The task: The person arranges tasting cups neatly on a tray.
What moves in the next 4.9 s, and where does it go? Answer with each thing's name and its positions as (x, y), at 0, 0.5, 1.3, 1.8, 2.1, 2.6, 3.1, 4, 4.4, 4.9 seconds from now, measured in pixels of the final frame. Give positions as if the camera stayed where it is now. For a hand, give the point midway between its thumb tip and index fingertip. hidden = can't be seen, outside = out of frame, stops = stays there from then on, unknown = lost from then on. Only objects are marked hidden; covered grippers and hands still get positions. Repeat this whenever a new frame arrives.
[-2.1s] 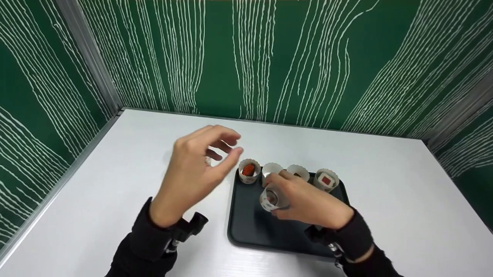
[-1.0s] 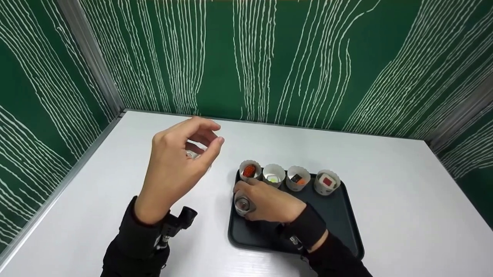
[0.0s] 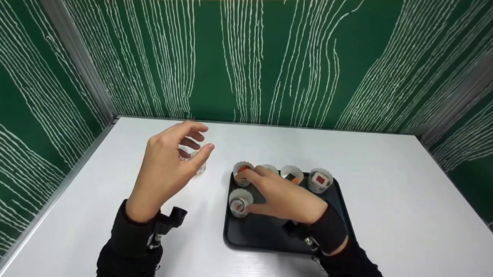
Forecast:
paper cup with oval orange-topped sushi: hidden (183, 178) (183, 178) (181, 175) (177, 175) (174, 174) (169, 172) (193, 154) (212, 156) (238, 167)
left hand: (220, 139) (211, 142) (194, 168) (193, 169) (187, 171) (184, 172) (177, 169) (204, 153) (223, 156) (250, 167)
right hand: (252, 193) (296, 182) (338, 187) (343, 186) (344, 185) (343, 184) (340, 183) (333, 179) (326, 179) (310, 183)

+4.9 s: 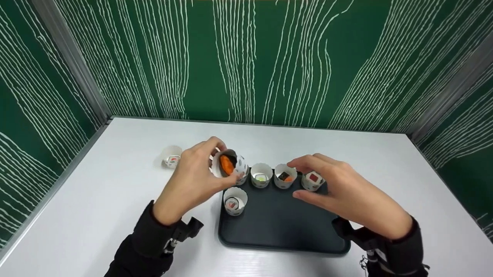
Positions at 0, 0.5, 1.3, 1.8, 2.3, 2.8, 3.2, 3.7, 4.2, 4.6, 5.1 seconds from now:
paper cup with oval orange-topped sushi: (230, 165) (247, 176) (266, 193) (270, 193) (271, 190) (277, 188) (279, 187) (281, 187) stops
left hand: (242, 165) (261, 176) (282, 192) (284, 192) (278, 186) (280, 184) (281, 184) (280, 185) (281, 189) (281, 191) (285, 187)
right hand: (301, 180) (294, 183) (287, 193) (286, 193) (286, 193) (285, 191) stops

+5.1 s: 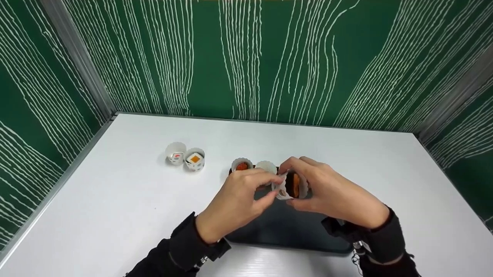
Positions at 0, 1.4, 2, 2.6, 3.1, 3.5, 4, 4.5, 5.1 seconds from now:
paper cup with oval orange-topped sushi: (290, 185) (273, 198) (269, 202) stops
left hand: (290, 186) (244, 150) (242, 149) (238, 148) (218, 143) (190, 145) (187, 147) (187, 149) (178, 146)
right hand: (293, 189) (279, 199) (274, 202) (273, 202) (279, 195) (287, 191) (304, 185) (307, 183) (307, 182)

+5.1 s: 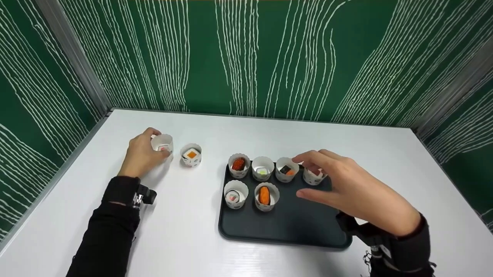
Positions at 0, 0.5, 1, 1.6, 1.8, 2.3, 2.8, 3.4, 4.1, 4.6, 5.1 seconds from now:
paper cup with small white red-dotted sushi: (163, 145) (171, 142) (195, 145) (225, 154) (237, 161) (261, 175) (273, 186) (276, 183) (286, 179) (295, 182) (294, 183)
left hand: (174, 142) (184, 139) (208, 144) (242, 155) (252, 160) (276, 173) (289, 184) (289, 181) (284, 175) (289, 182) (280, 174)
right hand: (304, 176) (304, 176) (305, 175) (305, 175) (304, 174) (302, 174) (295, 179) (290, 183) stops

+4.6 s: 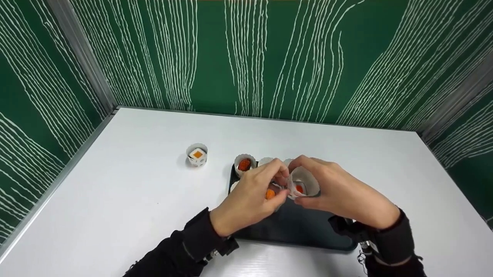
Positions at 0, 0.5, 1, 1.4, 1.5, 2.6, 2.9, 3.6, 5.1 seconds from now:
paper cup with small white red-dotted sushi: (303, 184) (303, 186) (306, 190) (302, 195) stops
left hand: (297, 184) (289, 176) (271, 158) (258, 146) (254, 143) (245, 139) (242, 137) (216, 140) (212, 151)
right hand: (300, 185) (302, 186) (307, 191) (302, 196) (303, 199) (302, 197) (300, 193) (314, 183) (326, 175)

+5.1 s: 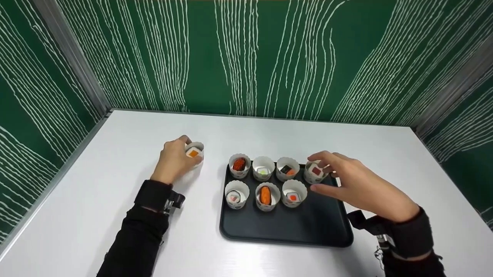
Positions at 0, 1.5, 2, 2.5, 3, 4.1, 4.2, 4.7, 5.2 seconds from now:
paper cup with square orange-centered sushi: (193, 153) (249, 167) (270, 187) (279, 195) (282, 193) (298, 194) (300, 195) (306, 191) (322, 188)
left hand: (206, 152) (265, 166) (287, 187) (294, 193) (295, 194) (293, 195) (295, 197) (294, 193) (282, 177)
right hand: (319, 173) (316, 176) (306, 185) (302, 192) (300, 193) (299, 195) (298, 195) (308, 191) (325, 188)

